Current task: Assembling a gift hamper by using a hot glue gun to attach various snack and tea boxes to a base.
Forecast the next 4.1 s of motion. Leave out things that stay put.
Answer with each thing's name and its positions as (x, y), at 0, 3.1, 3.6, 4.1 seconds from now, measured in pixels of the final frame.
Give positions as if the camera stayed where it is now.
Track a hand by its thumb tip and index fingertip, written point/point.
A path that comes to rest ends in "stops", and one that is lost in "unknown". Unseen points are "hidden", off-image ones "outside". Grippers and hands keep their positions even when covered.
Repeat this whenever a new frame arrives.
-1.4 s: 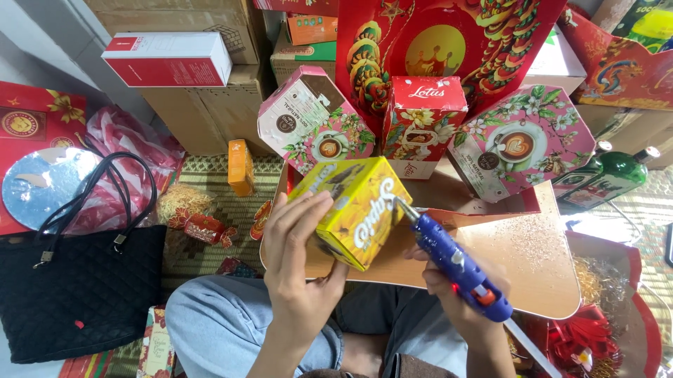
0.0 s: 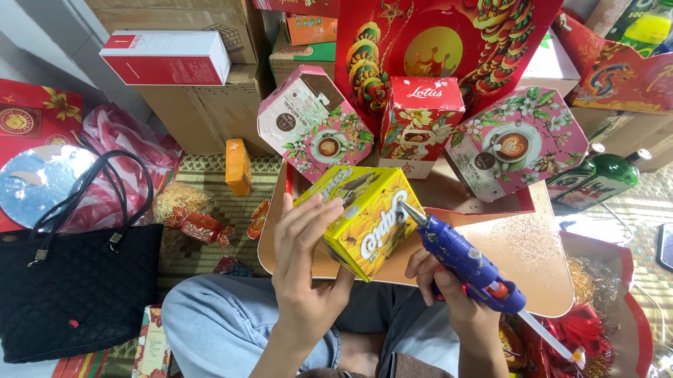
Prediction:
yellow Sapie snack box: (361, 216) (432, 185) (435, 182) (440, 179)
blue hot glue gun: (468, 265) (522, 188) (541, 187) (549, 185)
right hand: (440, 268)/(429, 278) (464, 205)/(473, 195) (486, 210)/(503, 184) (499, 210)/(517, 176)

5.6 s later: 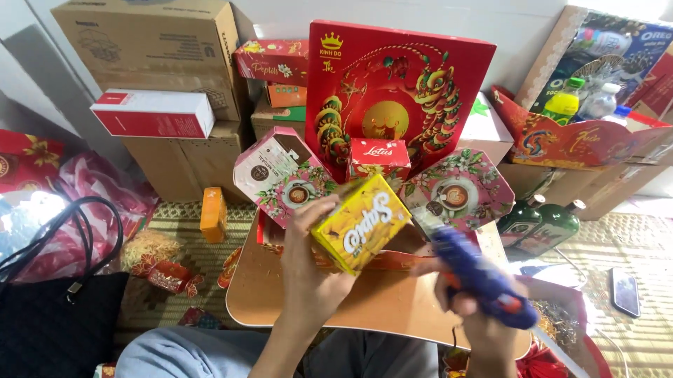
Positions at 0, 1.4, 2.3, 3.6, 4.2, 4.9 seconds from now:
yellow Sapie snack box: (357, 223) (354, 232) (351, 232) (351, 229) (354, 233) (359, 236)
blue hot glue gun: (478, 276) (438, 268) (439, 267) (424, 285) (433, 289) (439, 283)
left hand: (370, 256)/(336, 206) (363, 274)/(349, 219) (361, 272)/(348, 218) (357, 273)/(339, 213) (363, 279)/(342, 217) (368, 278)/(346, 218)
right hand: (468, 298)/(449, 260) (441, 280)/(407, 286) (439, 279)/(407, 284) (413, 289)/(380, 290) (416, 300)/(403, 307) (419, 293)/(408, 302)

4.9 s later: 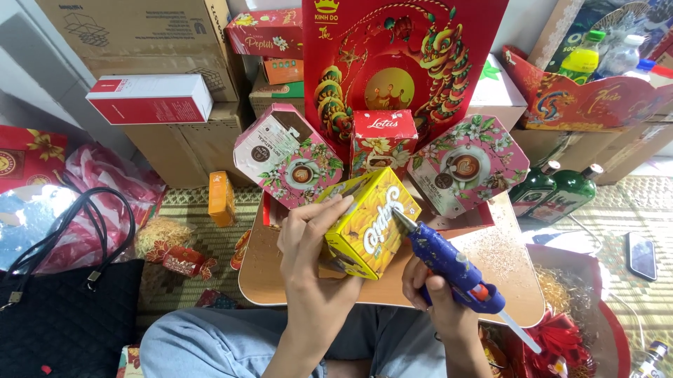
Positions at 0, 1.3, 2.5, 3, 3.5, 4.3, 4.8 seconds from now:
yellow Sapie snack box: (364, 220) (359, 219) (361, 221) (355, 222) (350, 221) (350, 226) (351, 227)
blue hot glue gun: (452, 268) (438, 276) (433, 293) (443, 280) (426, 289) (424, 286) (429, 284)
left hand: (375, 264)/(348, 202) (373, 262)/(342, 201) (364, 269)/(343, 204) (365, 264)/(342, 204) (366, 264)/(335, 207) (359, 267)/(334, 209) (361, 266)/(337, 212)
right hand: (430, 279)/(419, 287) (421, 289)/(403, 301) (409, 309)/(405, 312) (413, 285)/(411, 292) (406, 306)/(396, 313) (404, 299)/(388, 300) (409, 296)/(389, 300)

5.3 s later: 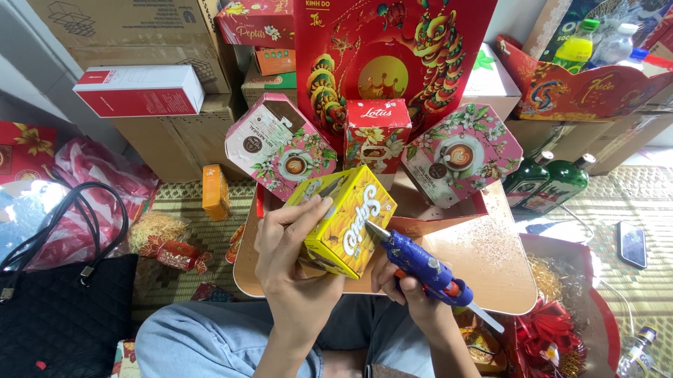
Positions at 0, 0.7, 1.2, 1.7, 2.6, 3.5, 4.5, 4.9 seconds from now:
yellow Sapie snack box: (344, 218) (344, 217) (348, 215) (350, 214) (354, 218) (355, 225) (373, 209) (367, 224)
blue hot glue gun: (426, 269) (431, 261) (447, 267) (427, 268) (440, 282) (442, 271) (462, 259) (446, 290)
left hand: (350, 256)/(329, 201) (352, 258)/(330, 203) (357, 258)/(330, 197) (350, 257)/(333, 198) (366, 261)/(337, 201) (362, 263)/(339, 212) (344, 245)/(327, 210) (375, 270)/(330, 206)
right hand: (407, 279)/(386, 283) (414, 272)/(391, 279) (426, 283)/(403, 281) (388, 278)/(389, 276) (422, 305)/(398, 312) (439, 289)/(405, 310) (469, 275)/(430, 262) (442, 316)/(398, 273)

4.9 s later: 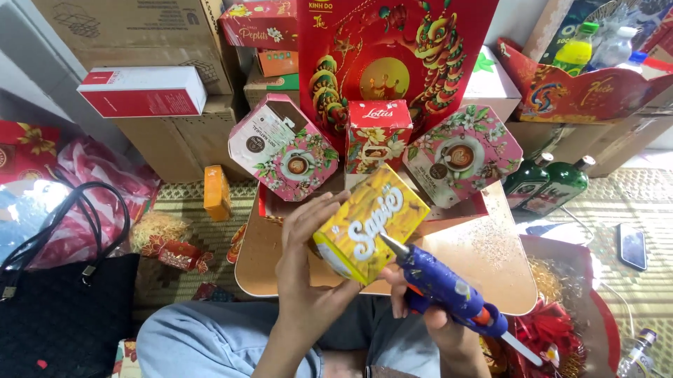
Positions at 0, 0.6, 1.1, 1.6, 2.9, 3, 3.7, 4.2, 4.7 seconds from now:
yellow Sapie snack box: (370, 225) (358, 214) (353, 213) (355, 213) (360, 220) (359, 218) (355, 219) (350, 214) (342, 213)
blue hot glue gun: (449, 291) (450, 281) (446, 277) (447, 275) (453, 261) (448, 263) (445, 265) (418, 279) (414, 274)
left hand: (378, 270)/(334, 206) (362, 258)/(335, 204) (355, 259)/(338, 206) (363, 254)/(335, 203) (354, 264)/(338, 202) (356, 264)/(339, 204) (356, 263)/(331, 203) (361, 258)/(328, 206) (355, 253)/(317, 219)
right hand: (446, 316)/(401, 273) (423, 294)/(417, 290) (421, 286)/(414, 297) (425, 284)/(412, 285) (433, 269)/(420, 284) (430, 272)/(417, 286) (435, 281)/(406, 296) (410, 291)/(387, 308) (416, 283)/(388, 302)

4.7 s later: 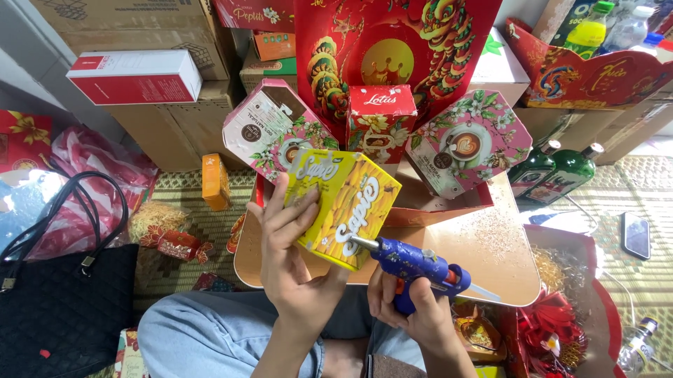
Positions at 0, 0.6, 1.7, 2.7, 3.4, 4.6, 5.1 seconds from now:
yellow Sapie snack box: (343, 207) (337, 214) (392, 270) (343, 248) (342, 241) (334, 226) (320, 297)
blue hot glue gun: (419, 270) (426, 256) (490, 248) (435, 263) (438, 238) (452, 261) (619, 260)
left hand: (357, 248)/(317, 214) (350, 248)/(320, 232) (399, 330)/(357, 226) (346, 306)/(350, 177) (351, 301)/(352, 169) (343, 287)/(339, 157) (345, 361)/(312, 240)
right hand: (421, 280)/(390, 299) (442, 263)/(396, 284) (488, 263)/(456, 272) (444, 283)/(420, 303) (446, 247)/(412, 264) (449, 286)/(411, 279) (587, 256)/(598, 268)

